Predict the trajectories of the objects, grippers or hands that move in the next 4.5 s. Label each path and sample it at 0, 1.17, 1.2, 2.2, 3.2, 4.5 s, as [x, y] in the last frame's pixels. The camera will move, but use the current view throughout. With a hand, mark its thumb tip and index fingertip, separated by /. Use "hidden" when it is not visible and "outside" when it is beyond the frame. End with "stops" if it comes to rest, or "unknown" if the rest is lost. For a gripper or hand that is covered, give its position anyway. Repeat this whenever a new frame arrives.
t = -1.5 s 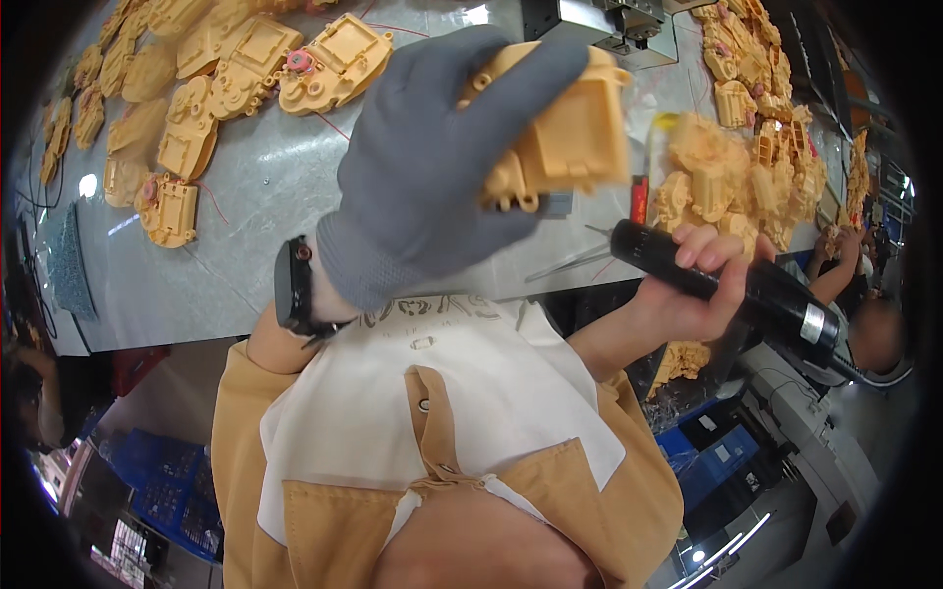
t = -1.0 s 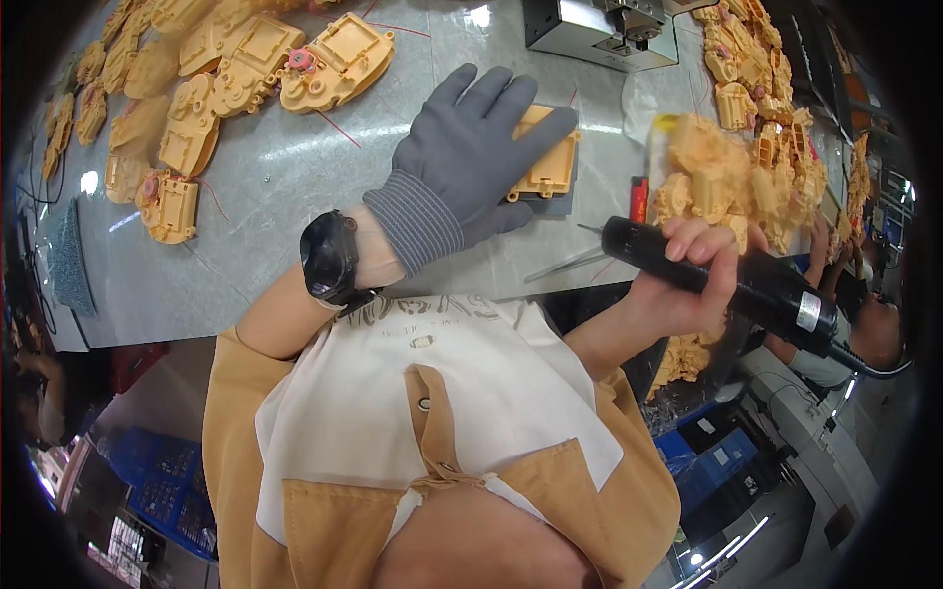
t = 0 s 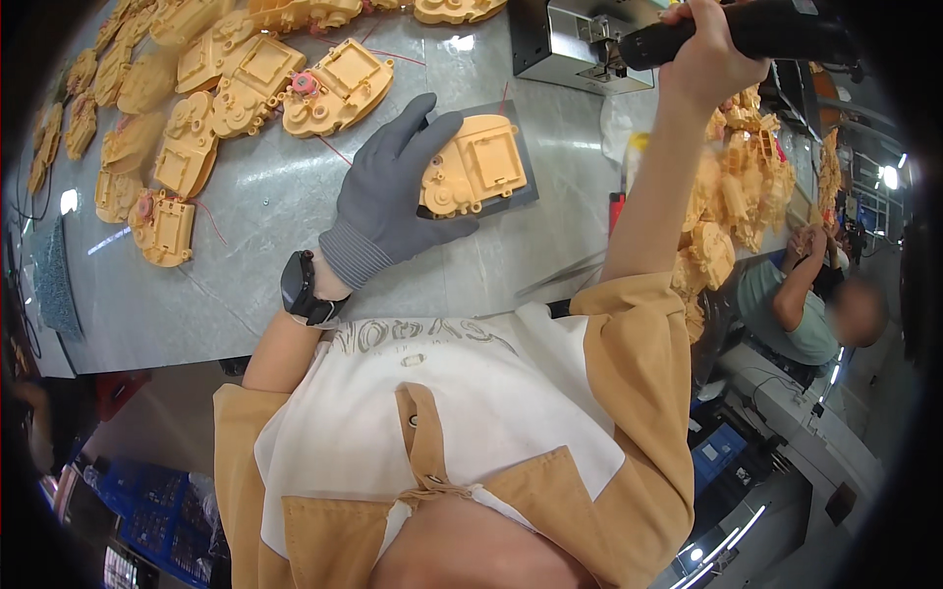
black electric screwdriver: [729, 32] [729, 200] [722, 219] [656, 209] [766, 89] [606, 236]
right hand: outside [702, 138]/[747, 105] [700, 171]/[751, 124] [587, 164]/[667, 119] [729, 34]/[773, 37] [559, 222]/[648, 144]

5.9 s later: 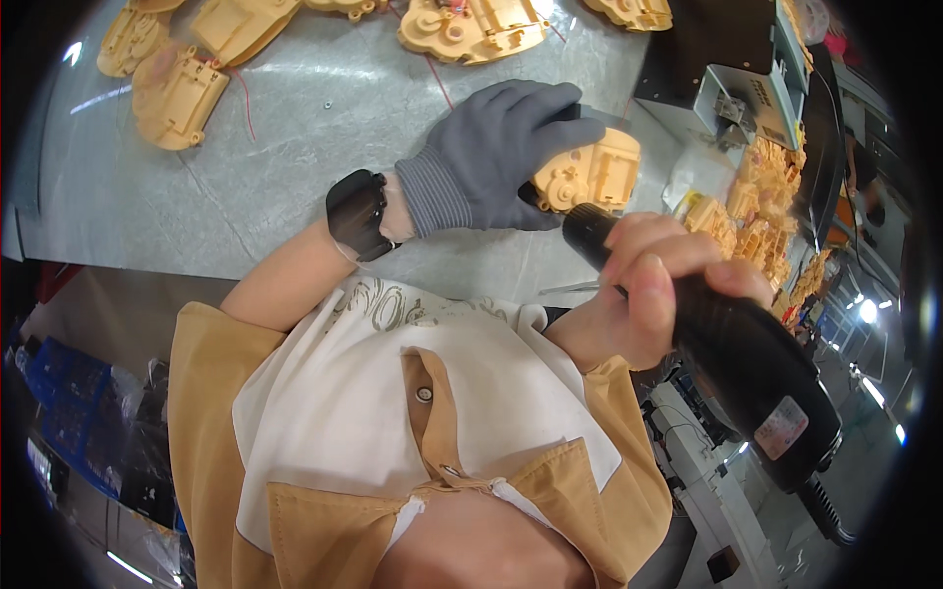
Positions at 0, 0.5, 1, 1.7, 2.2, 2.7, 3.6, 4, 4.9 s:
black electric screwdriver: [707, 327] [835, 226] [782, 292] [773, 255] [770, 248] [774, 241] [772, 283] [771, 310] [780, 327]
yellow plastic gearbox housing: [585, 172] [589, 171] [584, 168] [582, 169] [584, 171] [585, 175] [588, 168] [610, 168] [610, 168]
left hand: [550, 207]/[598, 124] [543, 209]/[601, 122] [541, 208]/[590, 108] [544, 207]/[586, 108] [547, 208]/[590, 108] [550, 207]/[602, 130] [557, 196]/[588, 122] [579, 214]/[602, 188] [576, 214]/[607, 198]
right hand: [645, 267]/[747, 267] [833, 175]/[857, 190] [783, 265]/[837, 238] [758, 207]/[816, 198] [759, 197]/[811, 181] [756, 183]/[807, 169] [797, 286]/[850, 258] [813, 338]/[856, 305] [814, 372]/[853, 337]

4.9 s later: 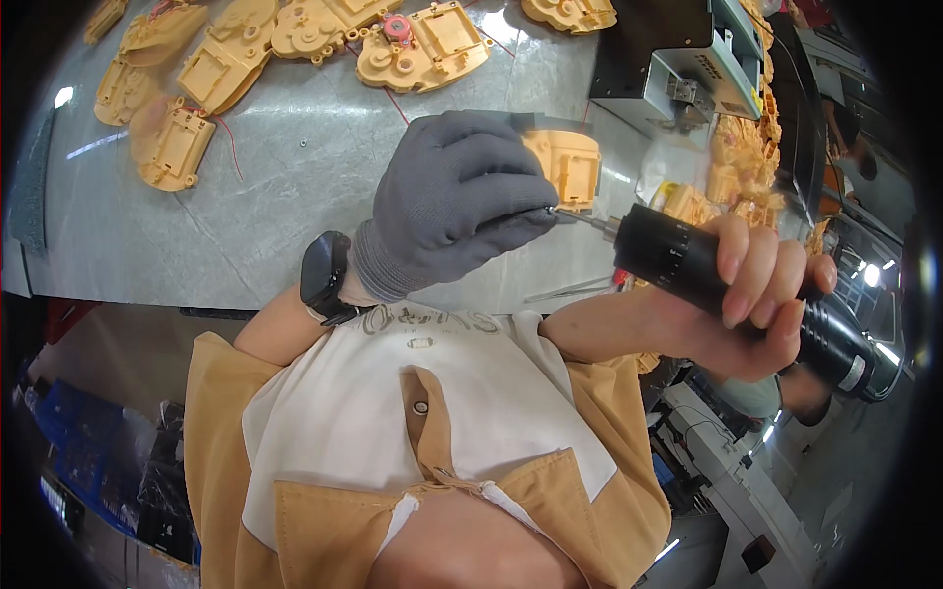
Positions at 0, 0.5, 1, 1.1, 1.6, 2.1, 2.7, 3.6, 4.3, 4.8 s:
black electric screwdriver: [748, 290] [743, 290] [746, 233] [744, 213] [727, 176] [726, 177] [709, 542] [690, 491] [681, 465] [697, 466]
yellow plastic gearbox housing: [557, 166] [557, 166] [557, 166] [543, 174] [546, 171] [544, 169] [580, 245] hidden hidden hidden
yellow plastic gearbox housing: [171, 144] [171, 144] [171, 144] [171, 144] [171, 144] [171, 144] [171, 144] [174, 139] [155, 147] [548, 178]
left hand: [531, 216]/[554, 194] [525, 214]/[550, 190] [531, 222]/[537, 82] [524, 226]/[534, 98] [530, 213]/[529, 111] [533, 204]/[524, 107] [516, 219]/[588, 178] [193, 168]/[147, 128] [161, 166]/[142, 118] [528, 164]/[537, 101]
right hand: [795, 329]/[832, 283] [788, 321]/[834, 265] [756, 209]/[808, 167] [731, 176]/[783, 137] [670, 118]/[743, 87] [641, 121]/[715, 88] outside [671, 529]/[653, 543] [684, 517]/[671, 532] [717, 547]/[719, 554]

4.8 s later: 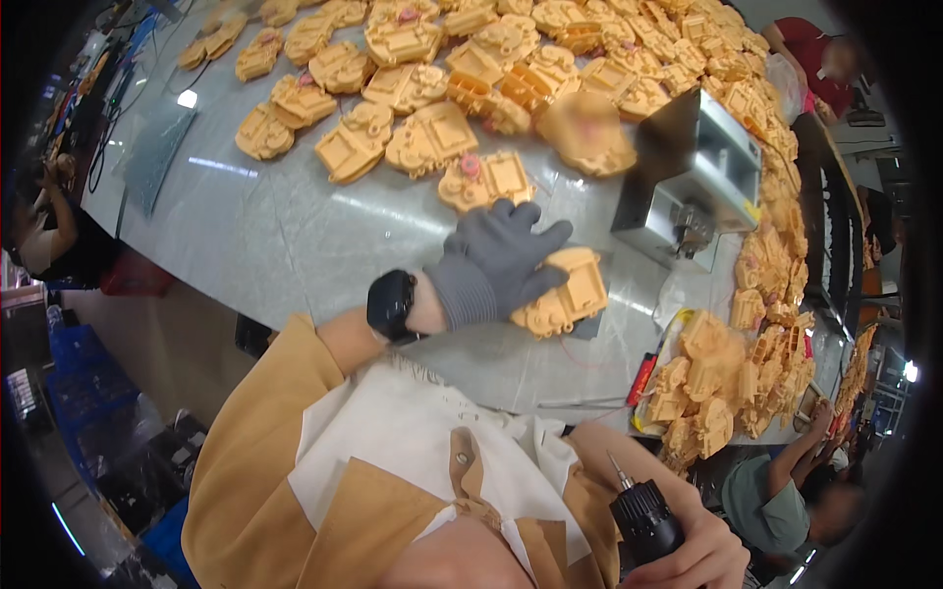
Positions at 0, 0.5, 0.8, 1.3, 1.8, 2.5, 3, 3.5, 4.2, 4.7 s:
black electric screwdriver: [650, 533] [708, 467] [706, 438] [719, 425] [722, 427] [721, 335] [714, 336] [718, 359] [718, 361] [719, 369]
yellow plastic gearbox housing: [560, 293] [580, 290] [582, 300] [569, 301] [549, 285] stops
yellow plastic gearbox housing: [309, 35] [309, 35] [309, 35] [309, 35] [309, 35] [356, 13] [367, 24] [337, 12] [346, 25] outside
left hand: [545, 281]/[558, 231] [563, 320]/[604, 282] [565, 323]/[607, 307] [571, 334]/[603, 266] [408, 124]/[400, 78] [376, 21]/[341, 18] [384, 40]/[364, 9] [355, 44]/[360, 12] [356, 33]/[332, 12] outside
right hand: outside [678, 477]/[745, 448] [687, 448]/[748, 411] [711, 411]/[762, 377] [722, 397]/[745, 371] [706, 304]/[734, 285] [702, 307]/[727, 286] [713, 333]/[742, 310] [711, 337]/[730, 324] [717, 344]/[744, 327]

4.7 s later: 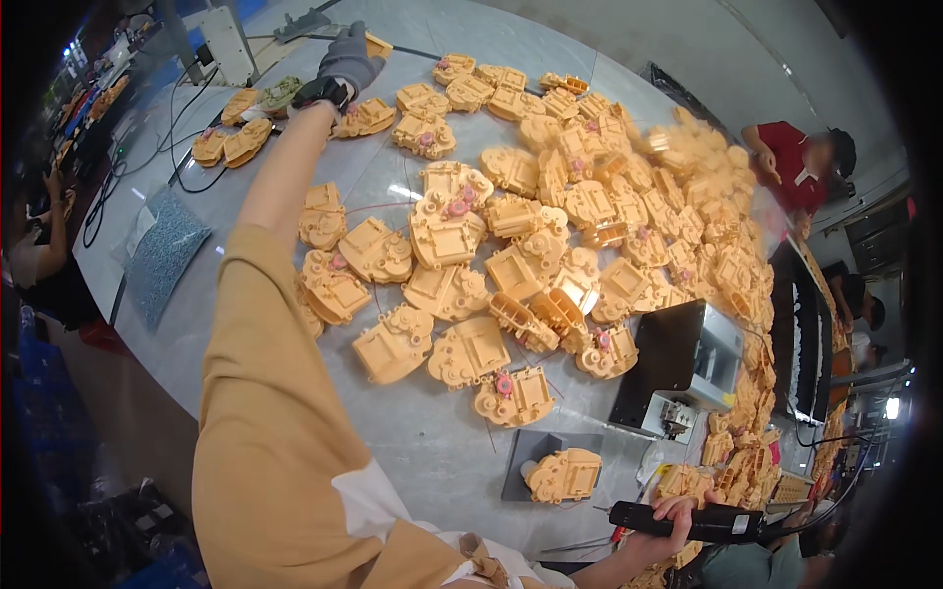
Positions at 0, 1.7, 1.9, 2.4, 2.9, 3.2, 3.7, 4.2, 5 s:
black electric screwdriver: [690, 523] [746, 433] [718, 501] [668, 535] [663, 530] [721, 520] [671, 545] [635, 542] [706, 523]
left hand: [378, 61]/[359, 28] [542, 491]/[569, 444] [544, 491]/[570, 442] [541, 492]/[573, 446] [543, 493]/[570, 448] [541, 497]/[568, 446] [538, 489]/[572, 443] [546, 494]/[575, 444] [546, 497]/[570, 446]
right hand: [689, 509]/[712, 489] [733, 412]/[758, 408] [706, 474]/[739, 463] [652, 512]/[694, 497] [626, 501]/[669, 498] [717, 490]/[754, 476] [664, 524]/[710, 509] [608, 524]/[656, 506] [706, 500]/[745, 487]

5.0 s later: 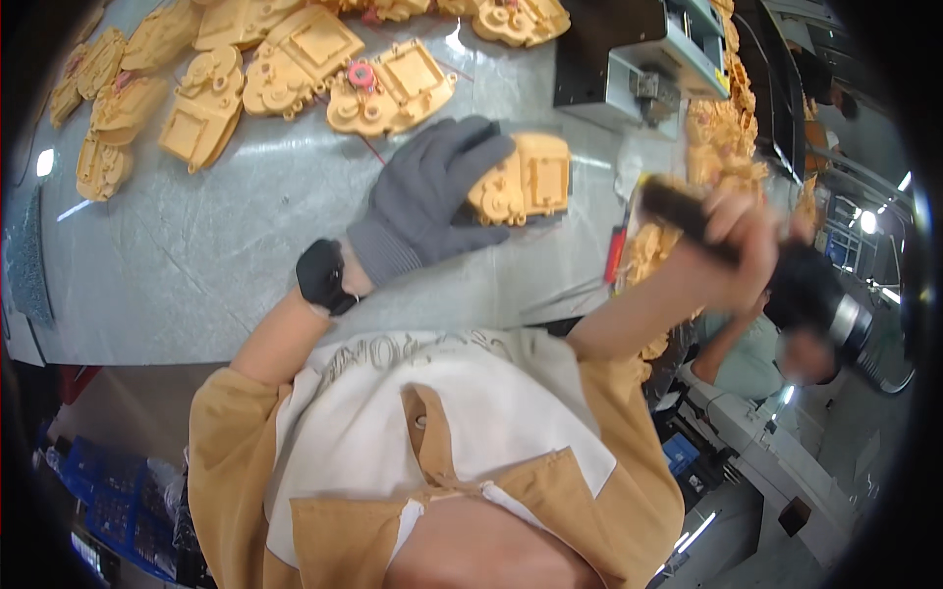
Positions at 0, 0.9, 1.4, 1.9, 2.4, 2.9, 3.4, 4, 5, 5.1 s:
black electric screwdriver: [759, 262] [776, 141] [719, 276] [701, 209] [685, 194] [727, 334] [702, 290] [702, 337] stops
yellow plastic gearbox housing: [520, 178] [517, 178] [524, 208] [522, 206] [522, 209] [559, 200] hidden hidden hidden hidden
yellow housing with pink gear: [390, 90] [390, 90] [390, 90] [390, 90] [390, 90] [390, 90] [390, 90] [403, 110] [464, 216] [464, 216]
left hand: [498, 234]/[505, 145] [493, 225]/[497, 134] [494, 245]/[510, 157] [492, 238]/[510, 156] [499, 242]/[512, 154] [543, 206]/[517, 127] [184, 391]/[172, 379] [416, 92]/[448, 43] [605, 265]/[634, 221] [588, 291]/[646, 225]
right hand: [752, 220]/[803, 210] [755, 94]/[784, 102] [697, 234]/[758, 204] [645, 158]/[716, 133] [609, 145]/[684, 132] [757, 341]/[785, 319] [725, 287]/[745, 257] [712, 327]/[735, 309] [708, 321]/[732, 298] [708, 326]/[729, 306]

